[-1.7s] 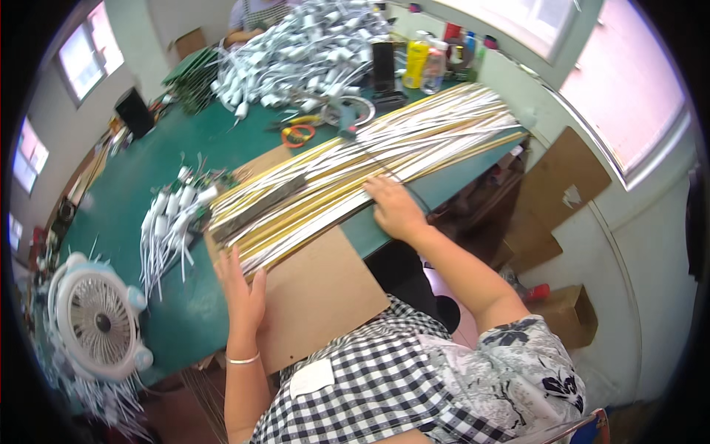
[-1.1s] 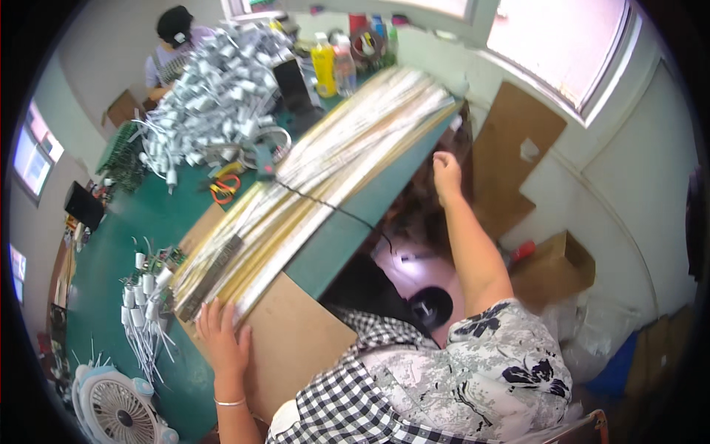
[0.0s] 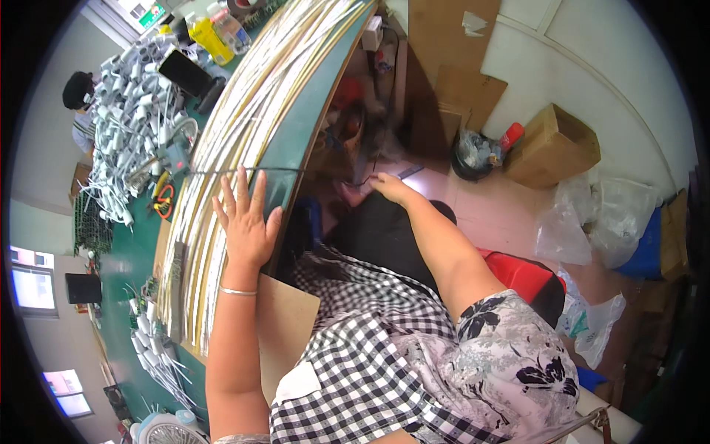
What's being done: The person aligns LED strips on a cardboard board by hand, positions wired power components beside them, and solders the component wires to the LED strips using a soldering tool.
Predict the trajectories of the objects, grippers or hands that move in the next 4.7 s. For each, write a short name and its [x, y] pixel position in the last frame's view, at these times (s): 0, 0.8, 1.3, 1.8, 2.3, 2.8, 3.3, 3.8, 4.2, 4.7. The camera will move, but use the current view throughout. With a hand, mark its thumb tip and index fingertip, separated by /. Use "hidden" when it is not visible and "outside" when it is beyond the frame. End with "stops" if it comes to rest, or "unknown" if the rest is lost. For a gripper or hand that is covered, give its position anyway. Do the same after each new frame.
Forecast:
short dark metal bar: [408, 172] [408, 172] [409, 225] [460, 263] [331, 136] [307, 179] [316, 194] [364, 184] stops
bunch of white and yellow LED strips: [227, 183] [227, 183] [227, 183] [227, 183] [227, 183] [227, 183] [227, 183] [91, 295] [74, 289] [75, 318]
left hand: [276, 208]/[261, 172] [131, 433]/[105, 408] [79, 391]/[67, 365] [161, 395]/[138, 365] [202, 260]/[191, 231] [200, 264]/[190, 233] [193, 270]/[182, 239] [121, 389]/[98, 351] [126, 393]/[92, 347] [142, 401]/[110, 362]
right hand: [371, 178]/[371, 171] [391, 285]/[392, 288] [388, 281]/[395, 291] [457, 298]/[457, 293] [351, 194]/[348, 179] [334, 208]/[316, 195] [334, 194]/[311, 180] [155, 295]/[145, 271] [164, 309]/[155, 282] [165, 311]/[166, 291]

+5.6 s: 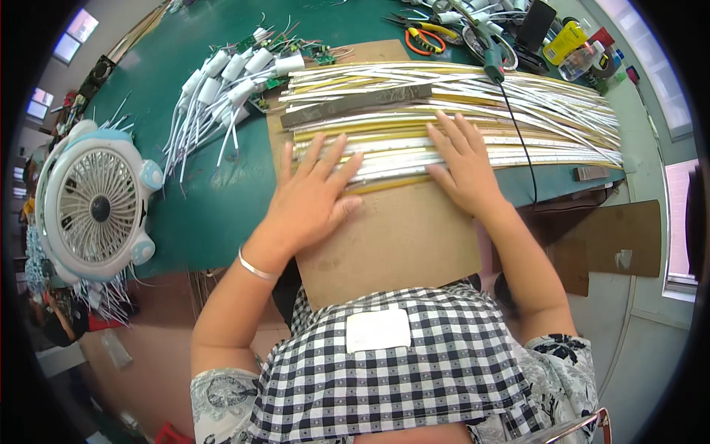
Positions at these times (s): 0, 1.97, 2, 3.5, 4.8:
bunch of white and yellow LED strips: [416, 161] [475, 180] [473, 180] [490, 161] [513, 158]
left hand: [352, 201]/[354, 153] [434, 198]/[433, 140] [435, 175]/[424, 116] [503, 103]/[515, 87] [514, 124]/[518, 115]
right hand: [429, 166]/[429, 126] [571, 141]/[569, 132] [582, 138]/[580, 133] [571, 125]/[580, 122] [575, 123]/[575, 121]

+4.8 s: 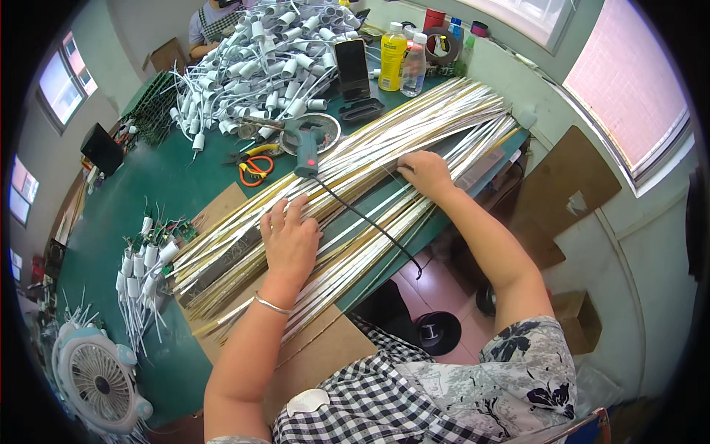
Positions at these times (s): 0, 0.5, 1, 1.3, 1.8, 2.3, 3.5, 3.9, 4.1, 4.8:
bunch of white and yellow LED strips: [361, 242] [386, 224] [392, 220] [366, 233] [300, 310] [279, 332] [276, 363] [275, 341] [274, 339] [267, 353]
left hand: [318, 237]/[316, 229] [334, 238]/[330, 236] [326, 242]/[324, 238] [313, 244]/[311, 241] [219, 338]/[214, 324] [246, 393]/[221, 369] [242, 402]/[213, 381] [219, 375]/[213, 368] [222, 381]/[213, 367] [212, 388]/[203, 384]
right hand: [399, 169]/[401, 166] [411, 179]/[409, 168] [457, 156]/[461, 145] [445, 141]/[445, 123] [340, 301]/[309, 276] [292, 333]/[269, 307] [239, 365]/[243, 358] [258, 334]/[254, 331] [267, 340]/[259, 335] [254, 341]/[250, 340]

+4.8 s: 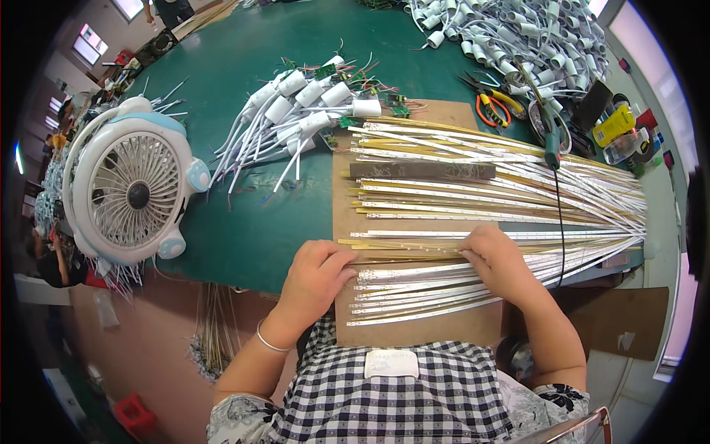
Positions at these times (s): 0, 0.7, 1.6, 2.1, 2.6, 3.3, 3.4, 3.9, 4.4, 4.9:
bunch of white and yellow LED strips: [455, 270] [439, 270] [440, 262] [457, 261] [470, 254] [450, 257] [450, 260] [444, 252] [441, 263] [444, 268]
left hand: [350, 269]/[349, 259] [360, 297]/[353, 259] [355, 297]/[361, 290] [374, 304]/[381, 291] [386, 293]/[392, 281] [370, 296]/[376, 283] [370, 299]/[375, 286] [366, 284]/[369, 275] [347, 306]/[356, 300] [347, 297]/[351, 293]
right hand: [466, 252]/[462, 248] [436, 302]/[437, 259] [443, 286]/[439, 280] [620, 323]/[605, 314] [624, 373]/[619, 369] [566, 372]/[576, 371] [558, 393]/[573, 398] [464, 275]/[462, 257] [455, 304]/[449, 288] [459, 284]/[456, 281]

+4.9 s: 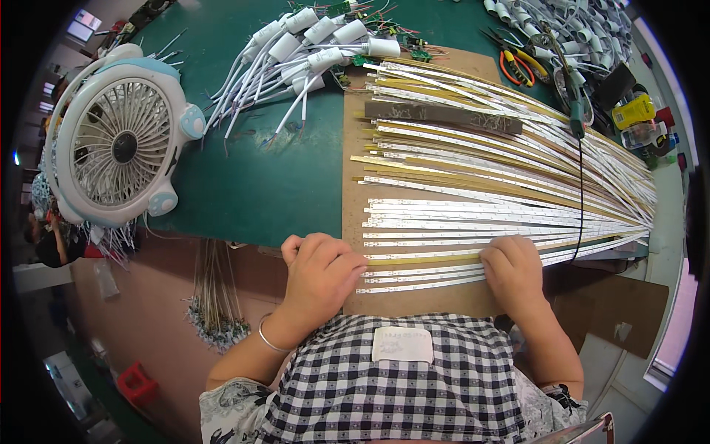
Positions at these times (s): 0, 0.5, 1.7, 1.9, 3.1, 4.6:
bunch of white and yellow LED strips: [472, 239] [478, 250] [484, 243] [491, 241] [524, 233] [534, 233]
left hand: [355, 268]/[361, 263] [354, 302]/[358, 284] [376, 267]/[372, 205] [371, 247]/[365, 185] [422, 181]/[432, 170] [445, 249]/[441, 175]
right hand: [488, 260]/[487, 256] [484, 303]/[496, 271] [462, 282]/[485, 218] [479, 272]/[495, 213] [529, 198]/[527, 186] [521, 248]/[538, 199]

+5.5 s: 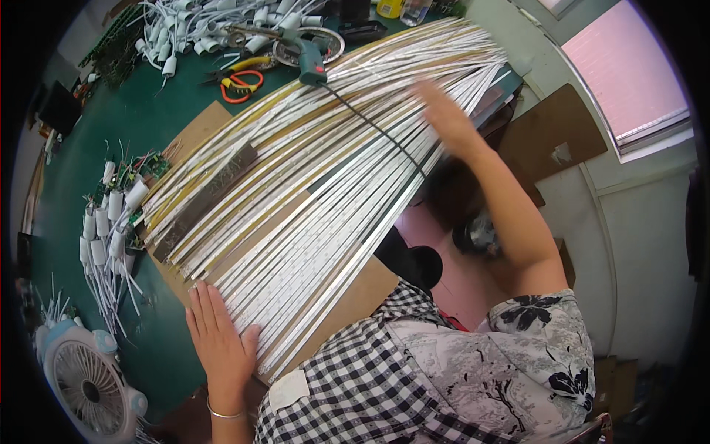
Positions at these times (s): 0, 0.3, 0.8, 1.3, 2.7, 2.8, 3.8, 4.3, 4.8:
bunch of white and yellow LED strips: [333, 239] [303, 269] [259, 314] [242, 326] [252, 321] [252, 321] [249, 329] [248, 322] [245, 321]
left hand: [256, 323]/[208, 287] [247, 330]/[203, 294] [157, 372]/[150, 328] [163, 371]/[155, 319] [204, 348]/[167, 319] [202, 347]/[165, 320] [200, 343]/[166, 323] [218, 350]/[179, 326] [212, 346]/[177, 325]
right hand: [415, 123]/[405, 100] [412, 124]/[405, 95] [258, 311]/[229, 267] [265, 309]/[242, 268] [236, 262]/[235, 260] [235, 262]/[235, 259] [257, 339]/[227, 313] [239, 324]/[212, 286] [240, 338]/[214, 301]

